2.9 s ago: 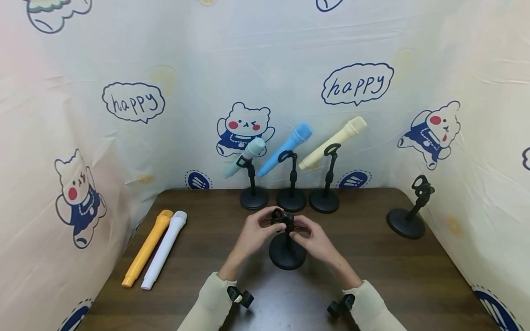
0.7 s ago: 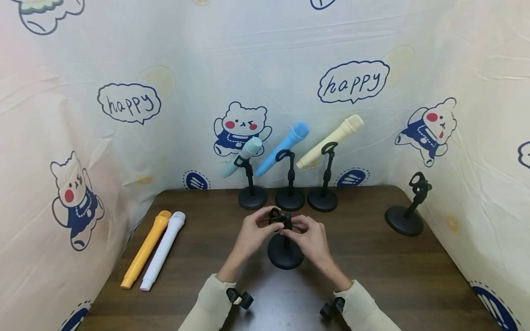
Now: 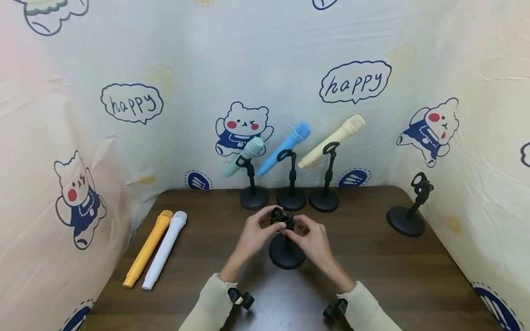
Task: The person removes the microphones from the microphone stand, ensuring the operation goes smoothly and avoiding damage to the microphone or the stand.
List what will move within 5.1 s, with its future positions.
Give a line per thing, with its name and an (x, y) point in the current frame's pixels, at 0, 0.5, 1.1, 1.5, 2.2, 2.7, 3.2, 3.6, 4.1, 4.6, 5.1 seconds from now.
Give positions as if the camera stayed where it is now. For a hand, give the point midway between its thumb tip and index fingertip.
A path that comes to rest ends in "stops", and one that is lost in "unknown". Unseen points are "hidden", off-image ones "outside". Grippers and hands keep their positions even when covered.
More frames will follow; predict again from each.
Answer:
black microphone stand: (288, 242) (288, 241) (299, 237) (310, 232) (326, 227) (339, 224) (351, 223) (359, 219) (367, 215) (373, 213) (374, 212)
left hand: (276, 217) (277, 216) (277, 214) (263, 209) (251, 203) (243, 195) (235, 184) (236, 181) (238, 174) (242, 173) (243, 173)
right hand: (279, 228) (280, 227) (293, 223) (305, 217) (324, 211) (339, 210) (353, 207) (362, 202) (370, 197) (377, 196) (379, 196)

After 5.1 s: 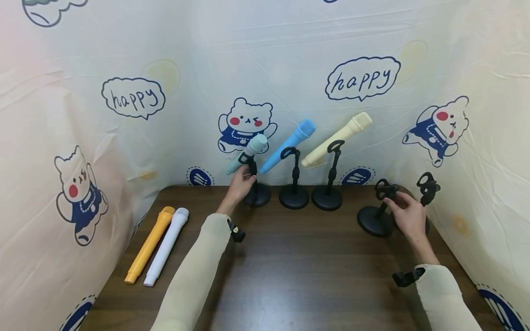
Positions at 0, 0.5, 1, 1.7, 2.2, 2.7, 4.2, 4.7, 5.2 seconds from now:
black microphone stand: (255, 181) (255, 181) (255, 184) (251, 191) (251, 198) (267, 211) (299, 233) stops
pale teal microphone: (248, 154) (248, 154) (248, 157) (243, 162) (242, 169) (261, 178) (294, 201) stops
left hand: (246, 170) (246, 167) (246, 171) (244, 179) (245, 184) (263, 195) (296, 218) (285, 217) (276, 201)
right hand: (384, 195) (384, 196) (384, 196) (388, 200) (360, 203) (328, 213) (291, 226) (290, 226) (289, 220)

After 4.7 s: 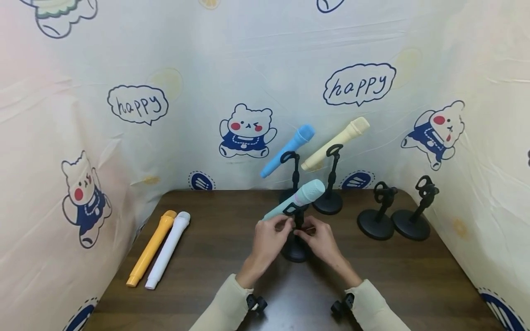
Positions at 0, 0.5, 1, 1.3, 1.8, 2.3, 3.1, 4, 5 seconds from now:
pale teal microphone: (293, 202) (295, 200) (298, 199) (297, 199) (296, 199) (294, 200) (284, 206) stops
left hand: (285, 219) (276, 203) (288, 202) (288, 203) (287, 203) (285, 203) (278, 205) (276, 206) (278, 197)
right hand: (290, 229) (289, 223) (289, 220) stops

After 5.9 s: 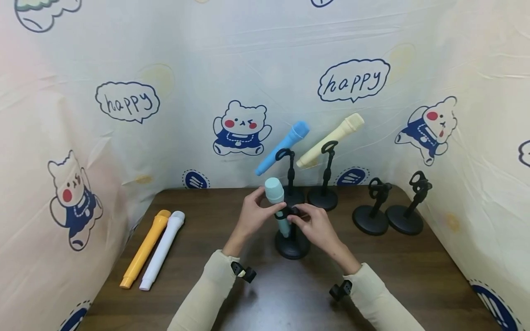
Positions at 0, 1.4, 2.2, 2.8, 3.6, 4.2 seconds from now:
pale teal microphone: (278, 205) (276, 200) (275, 196) (275, 192) (274, 189) (272, 184)
left hand: (274, 195) (271, 189) (271, 186) (269, 181) (269, 177) (266, 171)

